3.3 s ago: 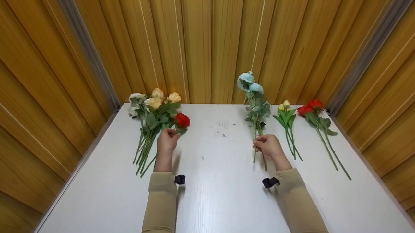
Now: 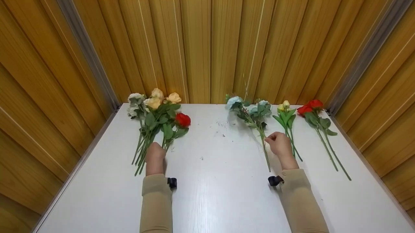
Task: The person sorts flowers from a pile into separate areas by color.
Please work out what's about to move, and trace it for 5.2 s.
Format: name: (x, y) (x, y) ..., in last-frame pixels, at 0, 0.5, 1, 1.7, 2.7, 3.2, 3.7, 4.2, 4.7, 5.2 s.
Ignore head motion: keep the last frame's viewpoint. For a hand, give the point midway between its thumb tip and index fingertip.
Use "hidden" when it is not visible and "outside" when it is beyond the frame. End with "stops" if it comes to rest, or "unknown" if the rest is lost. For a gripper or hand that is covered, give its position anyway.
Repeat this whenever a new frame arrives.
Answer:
light blue flower sprig: (251, 122) (260, 126) (259, 127) (262, 125) (259, 125) (268, 116) (267, 126) stops
cream tulip: hidden hidden hidden (167, 128) (180, 123) (183, 124) (184, 125) (184, 125) (185, 125) (188, 121)
right hand: (270, 142) (272, 150) (271, 152) (271, 152) (272, 152) (273, 144) (272, 147) (271, 146) (268, 144) (266, 134)

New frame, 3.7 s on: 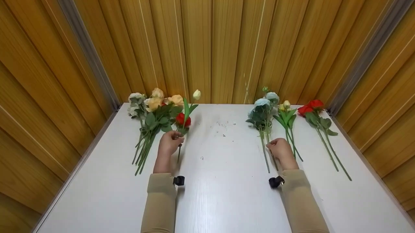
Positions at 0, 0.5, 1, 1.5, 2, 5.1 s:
cream tulip: (184, 124) (185, 124) (185, 125) (189, 121) (209, 120) (291, 127)
left hand: (186, 139) (187, 139) (187, 139) (194, 137) (217, 140) (175, 148)
right hand: (272, 147) (272, 146) (269, 144) (267, 134) (227, 150) (287, 138)

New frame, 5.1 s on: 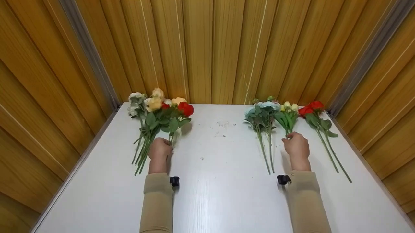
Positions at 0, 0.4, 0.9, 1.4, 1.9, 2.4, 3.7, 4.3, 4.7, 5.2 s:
red rose: (173, 134) (183, 130) (212, 126) (222, 123) (287, 116) (320, 118) (322, 130) (324, 133) stops
peach rose: (163, 122) (163, 122) (163, 122) (163, 122) (163, 122) (164, 121) (172, 107) (192, 102) (206, 111) (218, 118)
left hand: (175, 148) (188, 141) (216, 140) (218, 140) (156, 131) (152, 138) (178, 132) (204, 129) (219, 136) (216, 140)
right hand: (287, 139) (259, 138) (223, 156) (227, 154) (286, 140) (326, 143) (315, 139) (236, 142) (221, 150) (225, 154)

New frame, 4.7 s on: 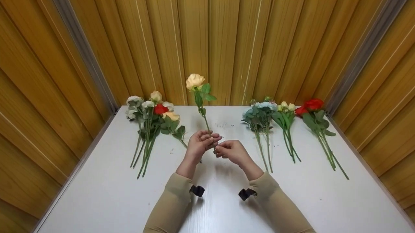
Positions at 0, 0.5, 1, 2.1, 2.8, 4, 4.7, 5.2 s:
peach rose: (203, 113) (215, 119) (229, 126) (229, 133) stops
peach rose: (181, 137) (181, 137) (181, 136) (187, 135) (205, 125) (233, 133) (225, 133) (225, 133)
left hand: (217, 137) (214, 141) (190, 143) (192, 146) (211, 140) (168, 136) (156, 149) (165, 154)
right hand: (219, 151) (224, 155) (236, 158) (236, 158) (216, 158) (239, 159) (234, 157) (234, 158)

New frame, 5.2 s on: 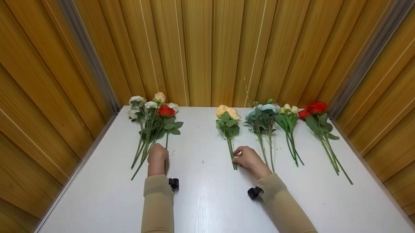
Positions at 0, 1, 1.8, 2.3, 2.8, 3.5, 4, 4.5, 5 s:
white rose: (158, 136) (199, 111) (201, 129) (201, 137) stops
red rose: (167, 137) (167, 137) (167, 137) (160, 137) (164, 137) (194, 125) (215, 120) (265, 118) (314, 116)
left hand: (167, 155) (207, 138) (167, 144) (160, 148) (168, 147) (199, 136) (186, 135) (151, 141) (148, 142)
right hand: (236, 160) (213, 155) (210, 164) (204, 166) (202, 169) (198, 156) (223, 151) (269, 146) (317, 144)

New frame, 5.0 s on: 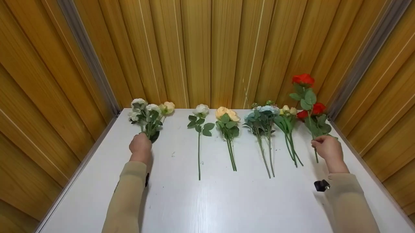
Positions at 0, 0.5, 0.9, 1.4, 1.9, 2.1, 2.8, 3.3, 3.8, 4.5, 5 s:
red rose: (310, 116) (321, 134) stops
pale peach peony: (154, 131) (156, 131) (158, 132) (160, 132) (171, 116) (183, 114) (215, 120) (236, 128) (238, 134) stops
right hand: (315, 144) (336, 155) (334, 159) (325, 148) (276, 137) (246, 143) (221, 162) (240, 157) (243, 157) (244, 159) (244, 153)

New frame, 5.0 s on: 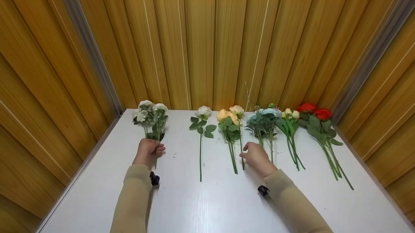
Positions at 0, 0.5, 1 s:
white flower sprig: (156, 131) (166, 124) (195, 118)
left hand: (163, 145) (176, 137) (202, 137)
right hand: (245, 155) (228, 154) (201, 158)

